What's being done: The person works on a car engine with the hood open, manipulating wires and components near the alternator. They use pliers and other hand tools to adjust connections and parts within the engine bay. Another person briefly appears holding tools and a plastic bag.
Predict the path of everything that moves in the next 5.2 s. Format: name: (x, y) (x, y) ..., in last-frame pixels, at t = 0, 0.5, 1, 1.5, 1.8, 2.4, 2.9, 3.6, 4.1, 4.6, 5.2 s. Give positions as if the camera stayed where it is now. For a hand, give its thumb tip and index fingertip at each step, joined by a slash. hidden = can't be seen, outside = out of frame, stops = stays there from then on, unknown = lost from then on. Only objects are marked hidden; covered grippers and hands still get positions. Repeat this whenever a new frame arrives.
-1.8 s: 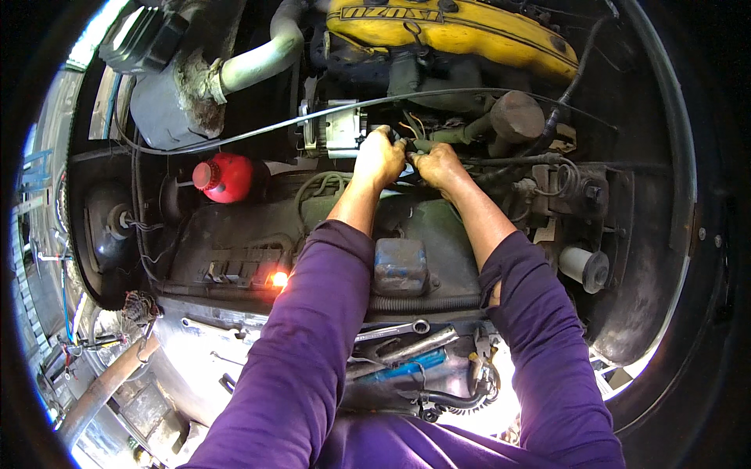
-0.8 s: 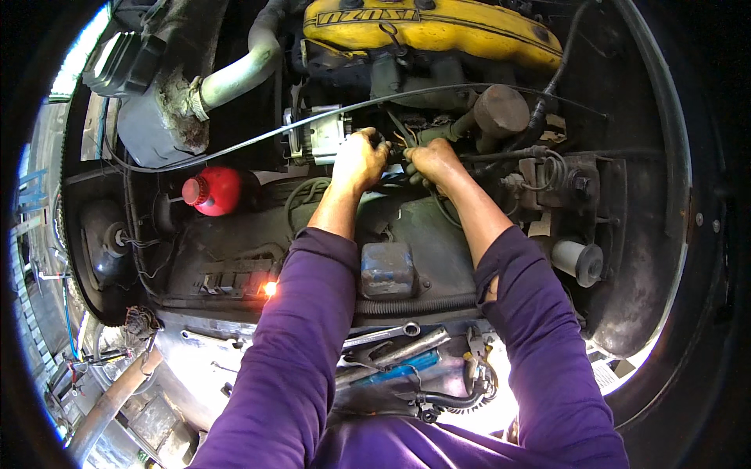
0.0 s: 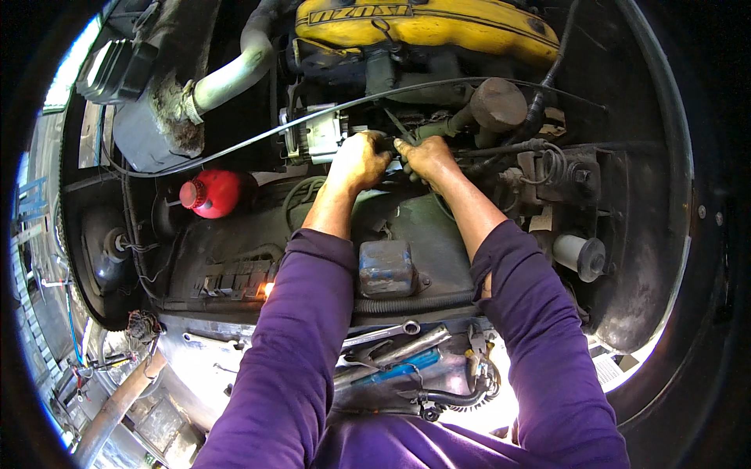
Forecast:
black electrical tape roll: (384, 143) (390, 135) (386, 140) (384, 140) (394, 140) (392, 143) (384, 136) (376, 136) (379, 142) (387, 148) (407, 159)
left hand: (389, 154)/(382, 144) (387, 147)/(377, 139) (385, 147)/(374, 135) (386, 146)/(374, 133) (385, 148)/(375, 140) (389, 150)/(375, 138) (384, 144)/(373, 142) (382, 139)/(366, 127) (393, 147)/(381, 144) (387, 153)/(383, 153) (387, 153)/(377, 158)
right hand: (396, 143)/(408, 159) (398, 134)/(395, 147) (398, 143)/(399, 156) (393, 156)/(392, 157) (398, 135)/(392, 145) (394, 142)/(404, 156) (394, 152)/(397, 154) (396, 159)/(396, 145) (392, 156)/(395, 157) (394, 155)/(393, 159) (397, 140)/(393, 152)

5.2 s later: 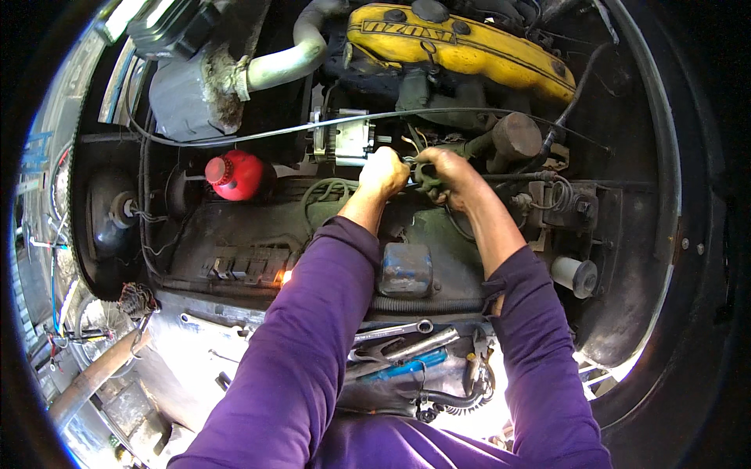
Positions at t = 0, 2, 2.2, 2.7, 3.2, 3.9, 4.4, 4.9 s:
black electrical tape roll: (427, 174) (489, 395) (495, 390) (500, 393) (498, 389) (496, 391) (523, 387) hidden
bundle of electrical wires: (413, 168) hidden hidden hidden hidden hidden (398, 176) (398, 176)
left hand: (405, 166)/(394, 169) (204, 333)/(179, 324) (213, 342)/(185, 331) (215, 343)/(187, 332) (213, 342)/(185, 331) (214, 343)/(185, 332) (222, 352)/(202, 331) (367, 177)/(364, 168)
right hand: (421, 155)/(414, 165) (484, 397)/(506, 389) (490, 387)/(512, 378) (495, 387)/(517, 378) (491, 385)/(515, 377) (487, 388)/(511, 381) (504, 387)/(525, 373) (433, 186)/(437, 177)

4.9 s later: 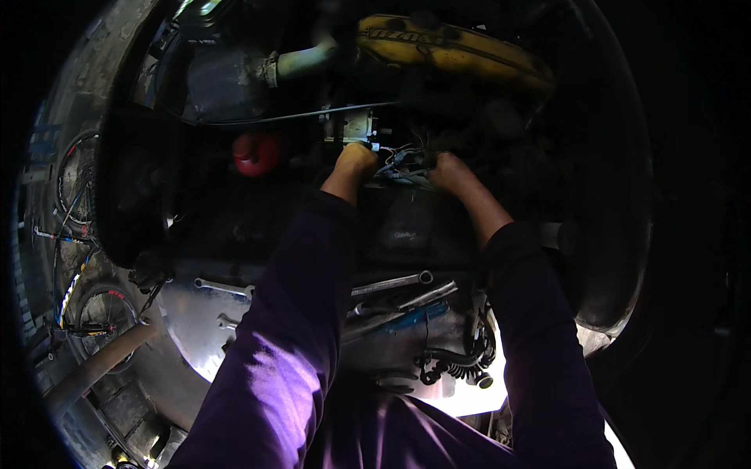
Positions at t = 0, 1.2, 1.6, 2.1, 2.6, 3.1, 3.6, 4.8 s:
black electrical tape roll: hidden (428, 153) (432, 149) (431, 165) (428, 170) (424, 169) (420, 161) (418, 162)
bundle of electrical wires: (401, 162) (409, 153) (415, 158) (418, 160) (418, 158) (415, 158) stops
left hand: (370, 164)/(367, 157) (398, 156)/(397, 150) (399, 165)/(404, 162) (410, 165)/(411, 158) (416, 159)/(414, 159) (416, 163)/(403, 163) (416, 163)/(407, 164) (399, 177)/(398, 174)
right hand: (430, 172)/(433, 165) (421, 155)/(424, 157) (424, 153)/(424, 154) (429, 153)/(425, 159) (423, 162)/(420, 160) (420, 164)/(417, 162) (420, 157)/(418, 160) (416, 164)/(415, 165)

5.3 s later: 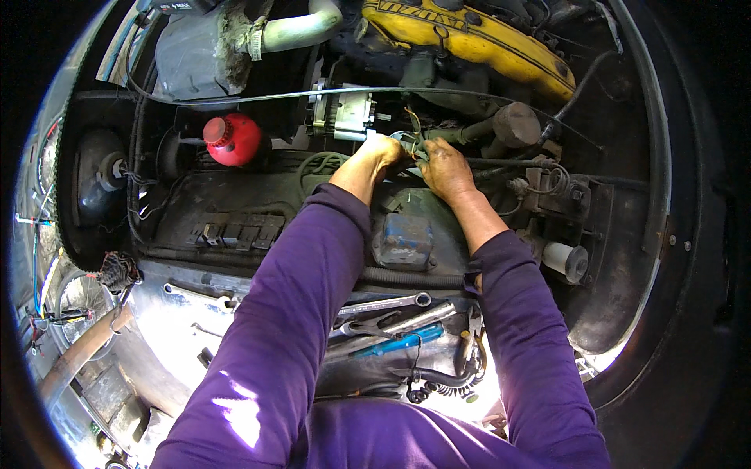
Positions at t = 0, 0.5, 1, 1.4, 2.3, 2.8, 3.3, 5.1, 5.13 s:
right hand: (423, 160)/(427, 149) (415, 155)/(413, 158) (422, 156)/(420, 149) (416, 154)/(414, 160) (413, 153)/(412, 155) (420, 157)/(421, 146) (415, 153)/(413, 158) stops

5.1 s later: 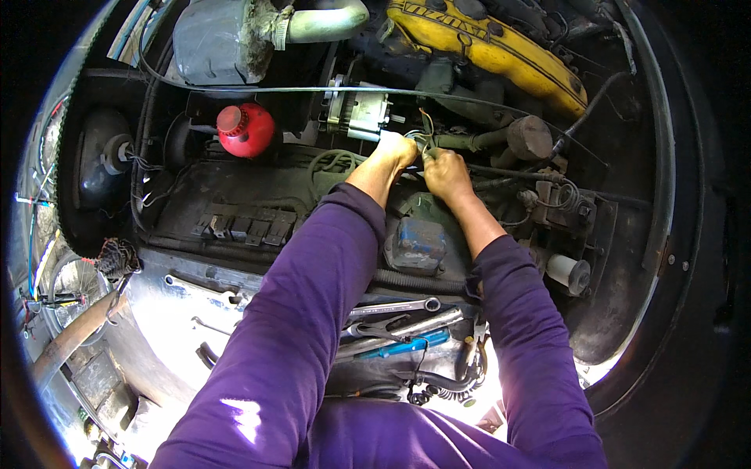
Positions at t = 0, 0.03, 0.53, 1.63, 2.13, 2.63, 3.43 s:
right hand: (427, 156)/(428, 160) (428, 155)/(427, 161) (433, 156)/(434, 155) (426, 153)/(428, 151) (467, 159)/(477, 153) (456, 344)/(492, 323) (366, 399)/(362, 388)

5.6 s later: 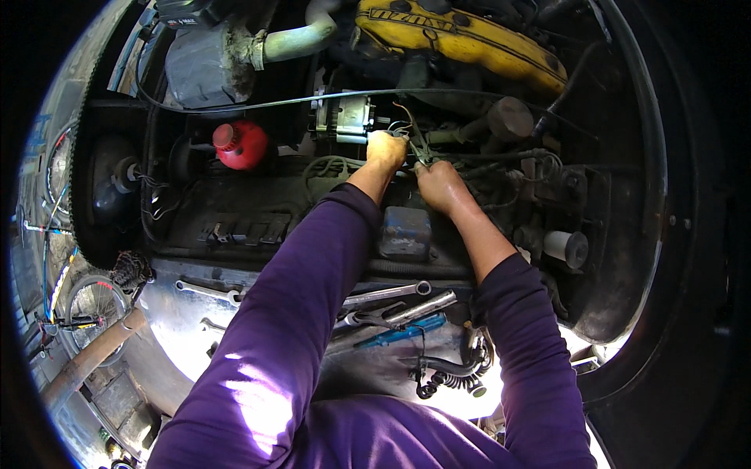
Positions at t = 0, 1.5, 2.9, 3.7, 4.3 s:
black electrical tape roll: hidden hidden (391, 447) (359, 464) (350, 452)
dark long-nose pliers: (421, 154) (417, 376) hidden hidden hidden
left hand: (404, 139)/(398, 142) (392, 147)/(387, 144) (373, 466)/(387, 458) outside (341, 456)/(334, 448)
right hand: (416, 162)/(423, 172) (408, 403)/(413, 388) (390, 464)/(390, 444) (364, 461)/(359, 458) (356, 457)/(359, 448)

